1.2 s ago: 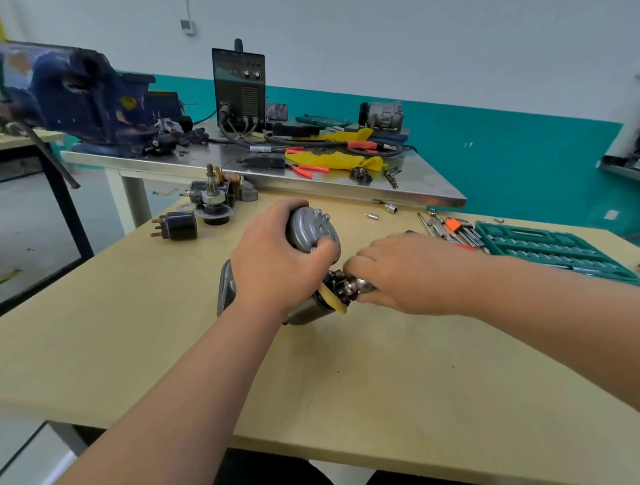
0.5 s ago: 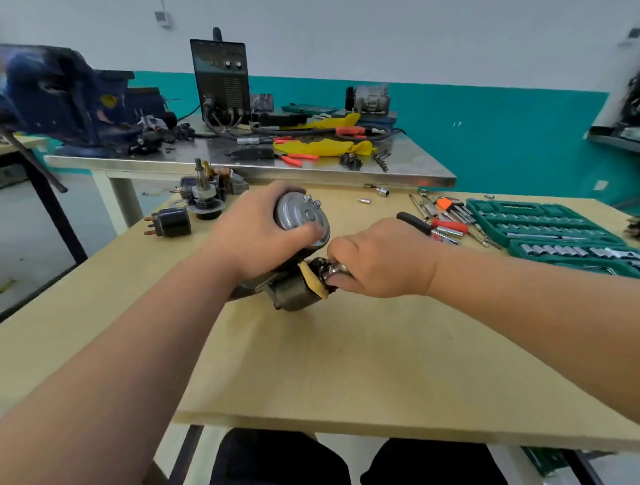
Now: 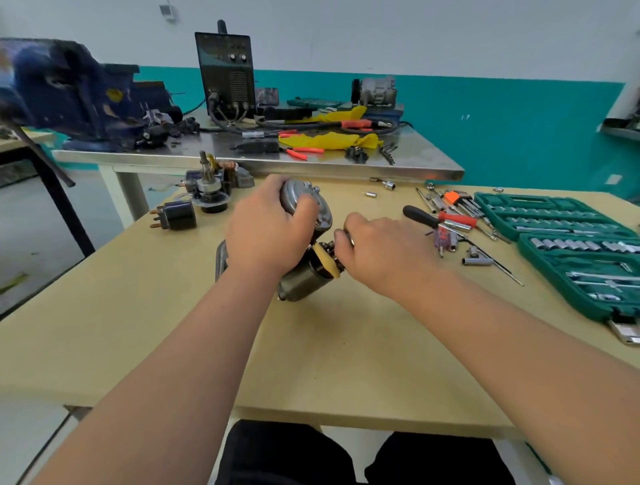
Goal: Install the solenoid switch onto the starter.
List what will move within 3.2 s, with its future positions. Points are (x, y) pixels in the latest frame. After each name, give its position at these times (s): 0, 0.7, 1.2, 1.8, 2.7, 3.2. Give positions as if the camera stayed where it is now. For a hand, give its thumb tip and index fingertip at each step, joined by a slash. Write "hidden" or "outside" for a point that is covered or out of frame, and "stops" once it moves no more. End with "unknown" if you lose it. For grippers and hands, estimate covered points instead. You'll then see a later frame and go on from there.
starter motor with solenoid: (283, 250) (289, 256) (305, 267) (326, 250) stops
ratchet wrench with dark grip: (348, 240) (377, 235) (458, 294) (491, 291) (491, 239) (519, 266)
left hand: (302, 193)/(298, 189) (305, 193)/(305, 195) (365, 208)/(345, 229) (445, 245)/(432, 245) (475, 259)/(468, 249) (434, 251)/(421, 243)
right hand: (333, 226)/(354, 235) (361, 214)/(374, 243) (437, 243)/(427, 254) (457, 231)/(450, 245) (488, 234)/(483, 222) (458, 264)/(448, 247)

